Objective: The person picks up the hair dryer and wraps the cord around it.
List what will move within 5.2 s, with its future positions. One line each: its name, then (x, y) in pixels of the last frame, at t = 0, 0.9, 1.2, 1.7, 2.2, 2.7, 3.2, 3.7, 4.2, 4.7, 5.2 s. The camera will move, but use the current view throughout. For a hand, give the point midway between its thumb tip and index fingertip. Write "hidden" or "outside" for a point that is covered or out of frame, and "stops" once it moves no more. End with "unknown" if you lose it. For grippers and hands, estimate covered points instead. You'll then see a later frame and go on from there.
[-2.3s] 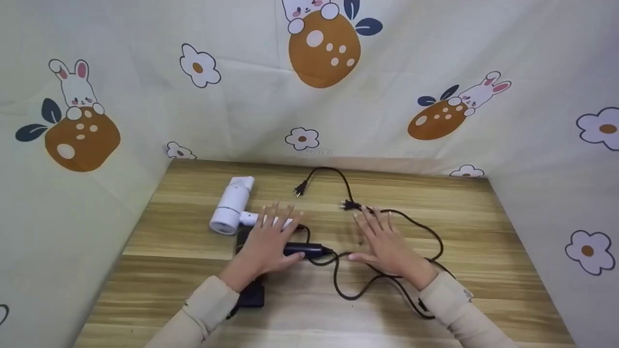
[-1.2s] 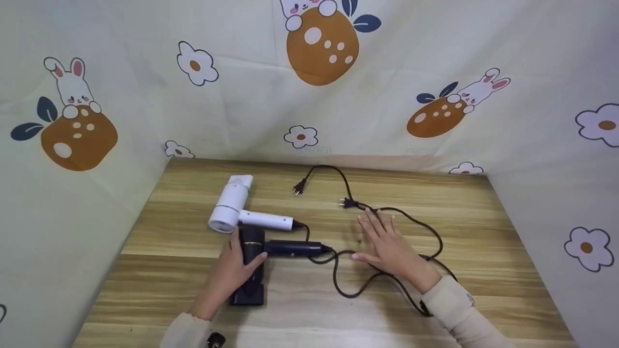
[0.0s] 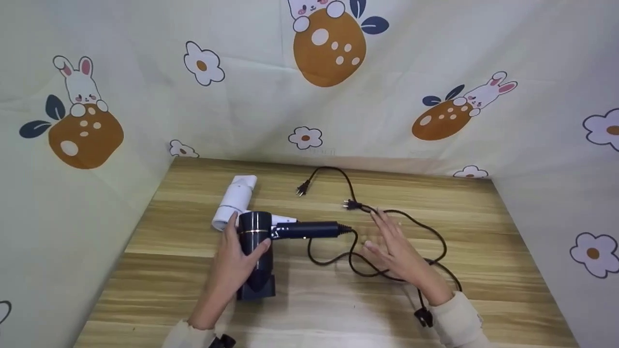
dark navy hair dryer: (258, 242) (274, 234) (278, 238) (274, 239) (270, 244) (278, 249) (278, 243) (277, 242) (276, 249) (278, 254) (279, 248)
left hand: (247, 228) (263, 226) (268, 229) (266, 230) (265, 233) (274, 241) (272, 233) (269, 232) (271, 237) (276, 245) (273, 239)
right hand: (365, 231) (362, 234) (361, 236) (358, 247) (362, 252) (372, 242) (361, 237) (352, 255) (368, 239) (371, 225) (363, 234)

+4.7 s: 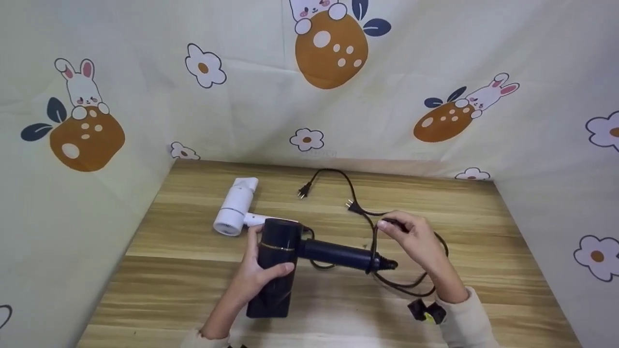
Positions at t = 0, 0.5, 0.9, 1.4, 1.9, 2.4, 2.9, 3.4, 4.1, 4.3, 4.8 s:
dark navy hair dryer: (280, 257) (281, 251) (276, 243) (274, 242) (280, 244) (282, 246) (286, 252) (283, 246) (272, 233) (266, 227) (276, 235)
left hand: (278, 248) (275, 242) (268, 234) (267, 231) (274, 232) (278, 236) (285, 243) (280, 237) (265, 223) (260, 218) (269, 223)
right hand: (373, 227) (365, 236) (353, 248) (356, 256) (363, 250) (366, 243) (370, 243) (365, 226) (343, 244) (338, 256) (346, 263)

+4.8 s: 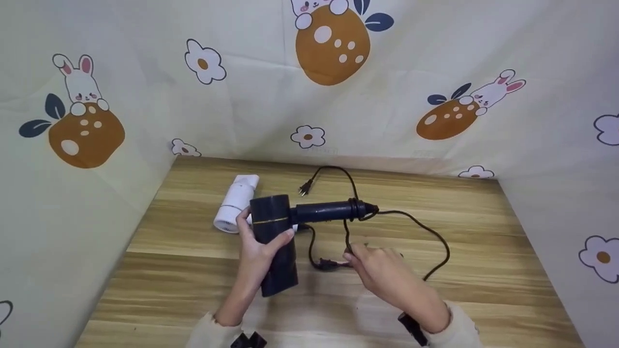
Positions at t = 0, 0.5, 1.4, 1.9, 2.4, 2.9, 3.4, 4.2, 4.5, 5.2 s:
dark navy hair dryer: (276, 233) (289, 245) (289, 250) (282, 242) (276, 231) (276, 231) (288, 239) (291, 249) (286, 244) (280, 237)
left hand: (268, 221) (284, 232) (285, 238) (276, 230) (270, 218) (270, 219) (283, 227) (287, 236) (279, 233) (274, 226)
right hand: (346, 262) (367, 233) (368, 230) (356, 235) (341, 242) (347, 241) (359, 230) (365, 228) (362, 239) (333, 256)

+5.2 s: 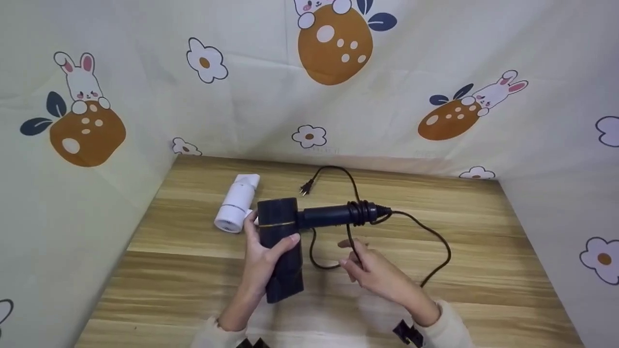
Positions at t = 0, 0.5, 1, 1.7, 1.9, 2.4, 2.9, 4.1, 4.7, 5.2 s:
dark navy hair dryer: (281, 237) (285, 241) (293, 244) (299, 252) (296, 251) (284, 234) (282, 235) (295, 249) (296, 252) (293, 245)
left hand: (275, 225) (279, 228) (289, 229) (298, 241) (294, 240) (277, 228) (275, 224) (295, 237) (296, 241) (291, 234)
right hand: (334, 256) (351, 252) (362, 240) (364, 238) (362, 230) (344, 236) (343, 255) (358, 245) (363, 238) unknown

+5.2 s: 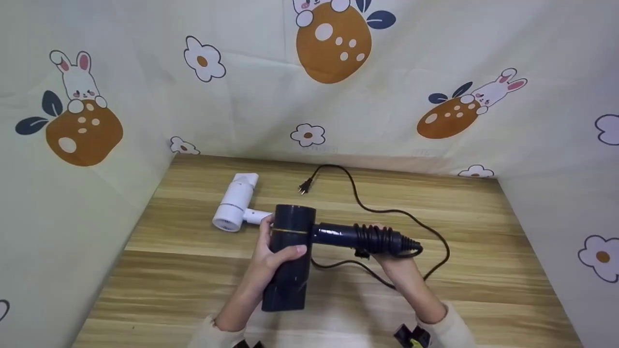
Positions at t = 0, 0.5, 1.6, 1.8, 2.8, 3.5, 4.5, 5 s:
dark navy hair dryer: (292, 245) (297, 248) (396, 202) (429, 195) (457, 200) stops
left hand: (290, 234) (299, 237) (289, 238) (281, 248) (280, 256) (272, 252) (233, 198) (230, 202)

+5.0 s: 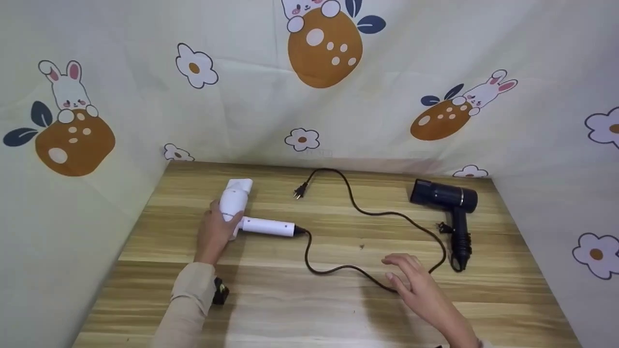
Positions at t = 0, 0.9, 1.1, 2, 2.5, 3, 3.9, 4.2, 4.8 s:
white hair dryer: (233, 209) (267, 219) (268, 227) (268, 236) (272, 243) (268, 242) (254, 231) (254, 232) (271, 244)
left hand: (226, 209) (263, 220) (265, 227) (266, 232) (270, 240) (267, 241) (253, 229) (255, 230) (269, 242)
right hand: (381, 271) (376, 239) (371, 238) (353, 282) (362, 270) (371, 247) (353, 274) (359, 272) (373, 259)

